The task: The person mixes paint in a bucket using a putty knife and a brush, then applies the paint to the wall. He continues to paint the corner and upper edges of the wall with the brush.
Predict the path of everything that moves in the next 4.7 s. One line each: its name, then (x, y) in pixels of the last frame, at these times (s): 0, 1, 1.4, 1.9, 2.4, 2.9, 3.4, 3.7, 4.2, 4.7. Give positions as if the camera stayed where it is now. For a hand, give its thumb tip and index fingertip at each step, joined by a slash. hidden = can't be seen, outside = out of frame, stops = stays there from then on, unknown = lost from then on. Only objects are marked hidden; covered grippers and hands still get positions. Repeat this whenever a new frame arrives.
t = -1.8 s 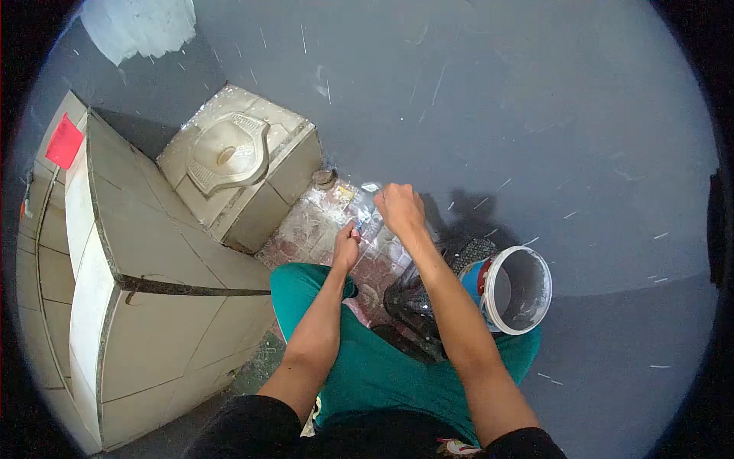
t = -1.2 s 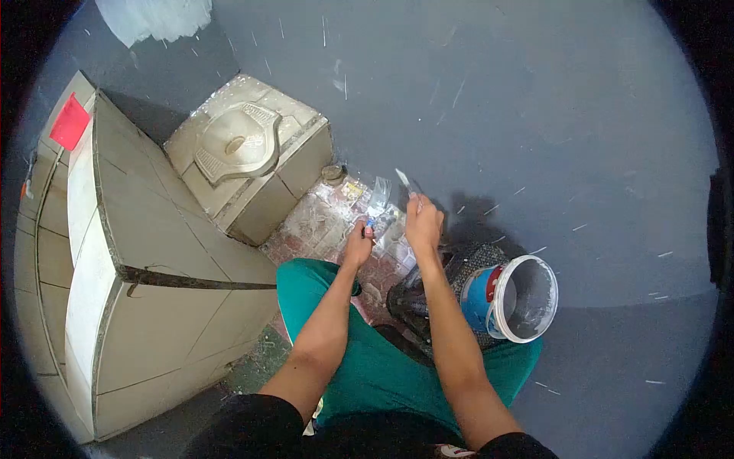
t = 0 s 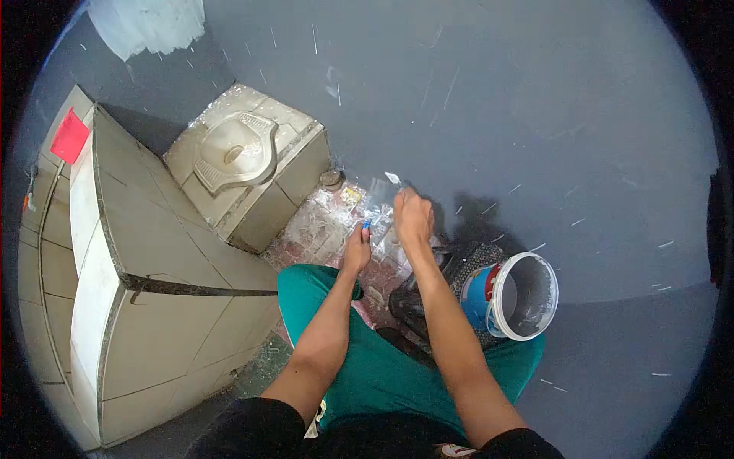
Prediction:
putty knife with wooden handle: (403, 189) (394, 199) (405, 195) (407, 208) (388, 209) (392, 203) (393, 200) (391, 198) (394, 196) (405, 214)
right hand: (398, 193)/(403, 198) (395, 198)/(401, 205) (408, 196)/(409, 203) (411, 212)/(411, 216) (389, 214)/(393, 218) (393, 205)/(399, 211) (393, 201)/(399, 207) (391, 202)/(396, 209) (392, 194)/(399, 202) (412, 212)/(412, 222)

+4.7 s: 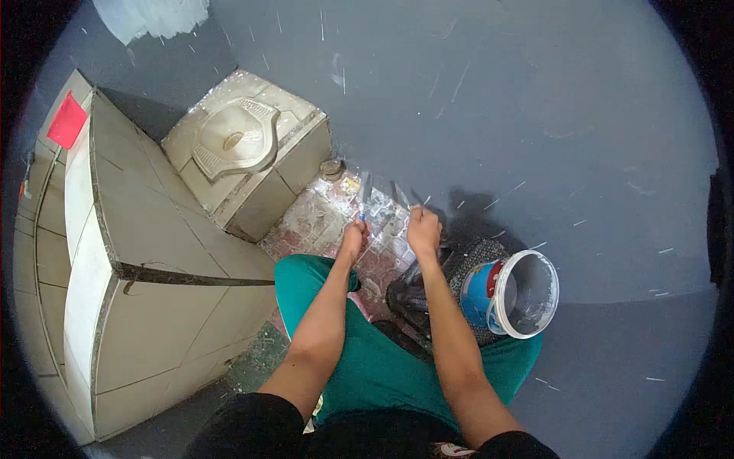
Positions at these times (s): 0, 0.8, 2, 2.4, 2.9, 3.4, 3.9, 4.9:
putty knife with wooden handle: (408, 205) (401, 196) (394, 188) (405, 201) (393, 201) (395, 196) (397, 178) (406, 201)
right hand: (416, 204)/(415, 214) (402, 200)/(408, 205) (394, 189)/(401, 197) (412, 199)/(410, 206) (394, 207)/(400, 211) (395, 201)/(399, 206) (396, 184)/(400, 191) (414, 203)/(411, 212)

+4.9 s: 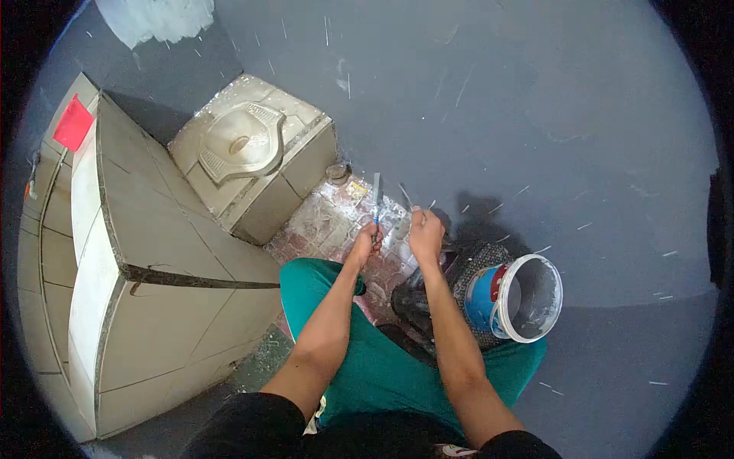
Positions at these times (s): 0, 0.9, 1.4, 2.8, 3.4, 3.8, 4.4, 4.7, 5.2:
putty knife with wooden handle: (411, 205) (401, 199) (407, 195) (408, 196) (411, 180) (413, 203) (419, 208) (422, 207) (415, 201)
left hand: (375, 222)/(379, 232) (373, 226)/(367, 218) (372, 228)/(369, 218) (378, 224)/(382, 236) (377, 225)/(380, 236) unknown
right hand: (419, 208)/(416, 216) (402, 203)/(407, 211) (403, 197)/(414, 204) (410, 200)/(417, 206) (412, 182)/(418, 191) (422, 206)/(417, 215) (421, 217)/(426, 219) (422, 217)/(426, 217) (425, 204)/(410, 216)

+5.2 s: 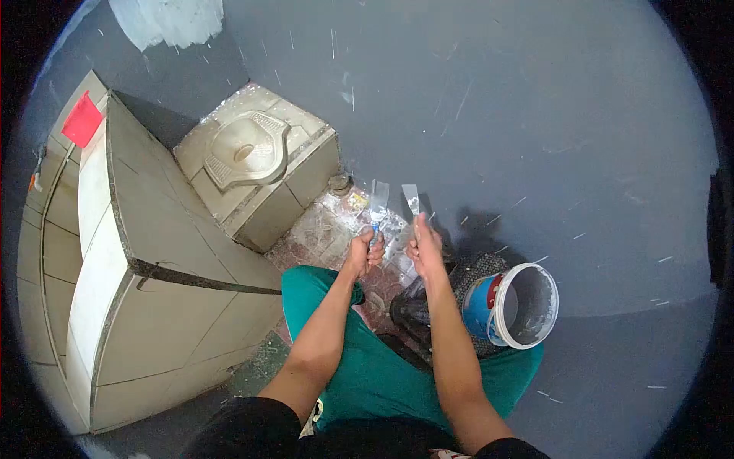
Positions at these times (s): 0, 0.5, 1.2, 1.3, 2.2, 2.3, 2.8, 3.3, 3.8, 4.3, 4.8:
paintbrush with blue handle: (376, 217) (381, 222) (380, 218) (379, 218) (376, 217) (379, 219) (376, 218) (378, 219) (403, 211) (523, 291) (515, 303)
putty knife with wooden handle: (415, 211) (408, 216) (400, 210) (400, 207) (405, 200) (399, 208) (400, 201) (398, 193) (446, 229) (606, 294) (611, 316)
left hand: (372, 227)/(379, 238) (375, 229)/(380, 243) (374, 226)/(380, 241) (373, 227)/(380, 241) (371, 226)/(378, 239) (373, 227)/(379, 240) (372, 228)/(376, 241) (373, 230)/(377, 242) (394, 222)/(401, 233) (513, 301)/(500, 291) (512, 303)/(514, 296)
right hand: (424, 215)/(410, 226) (413, 217)/(409, 232) (405, 228)/(411, 211) (407, 225)/(411, 208) (410, 218)/(413, 203) (406, 222)/(407, 209) (408, 216)/(407, 207) (404, 200)/(404, 199) (449, 236)/(437, 240) (609, 309)/(596, 300) (613, 327)/(602, 319)

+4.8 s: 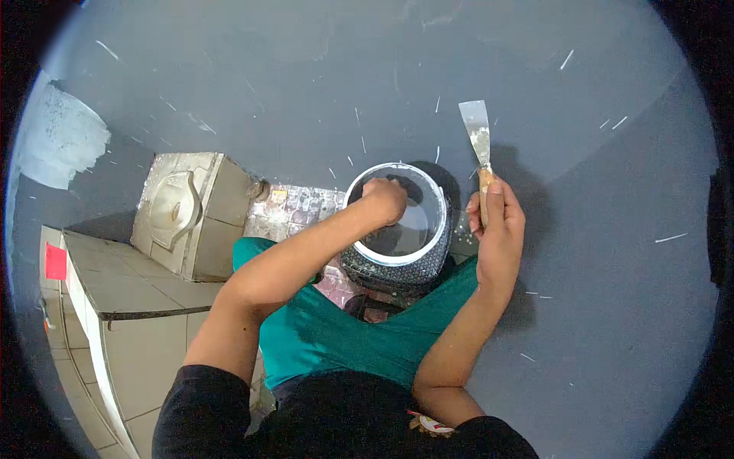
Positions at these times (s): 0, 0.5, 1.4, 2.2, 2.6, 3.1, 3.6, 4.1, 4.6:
paintbrush with blue handle: (362, 215) (391, 225) (415, 235) hidden hidden hidden hidden hidden hidden
putty knife with wooden handle: (485, 168) (486, 169) (483, 178) (230, 200) (95, 301) (78, 330) (90, 345) stops
left hand: (384, 215)/(390, 206) (394, 217)/(395, 208) (429, 236)/(419, 223) (210, 251)/(219, 251) (98, 341)/(95, 333) (77, 362)/(78, 348) (79, 364)/(79, 359) (84, 334)/(77, 324) (313, 226)/(300, 193)
right hand: (496, 181)/(477, 178) (496, 182)/(477, 179) (491, 191)/(476, 187) (235, 218)/(225, 212) (92, 316)/(95, 301) (78, 341)/(79, 331) (89, 350)/(88, 341) (91, 317)/(81, 299) (314, 212)/(316, 225)

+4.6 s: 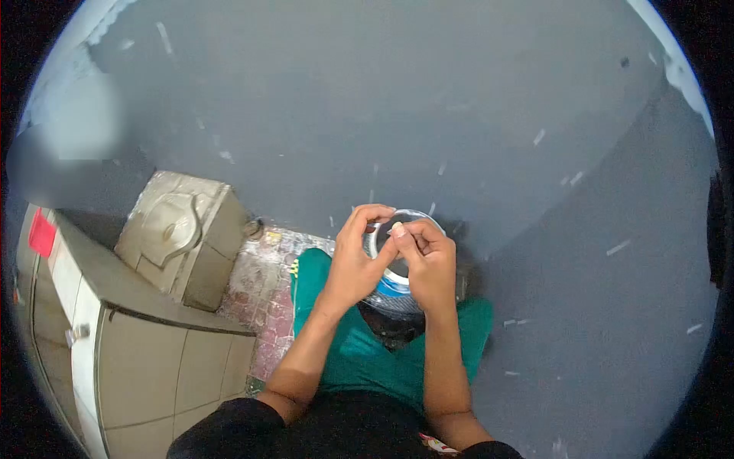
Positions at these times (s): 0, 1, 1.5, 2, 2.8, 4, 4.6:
paintbrush with blue handle: hidden (414, 249) (407, 248) (409, 245) (437, 248) (528, 180) (530, 182)
left hand: (399, 236)/(390, 214) (390, 220)/(394, 222) (380, 219)/(388, 222) (380, 218)/(393, 223) (377, 222)/(391, 223) (545, 143)/(543, 164) (556, 179)/(548, 201)
right hand: (402, 226)/(395, 237) (425, 234)/(430, 233) (407, 242)/(413, 237) (411, 238)/(420, 239) (466, 262)/(460, 261) (532, 209)/(536, 187) (530, 203)/(531, 190)

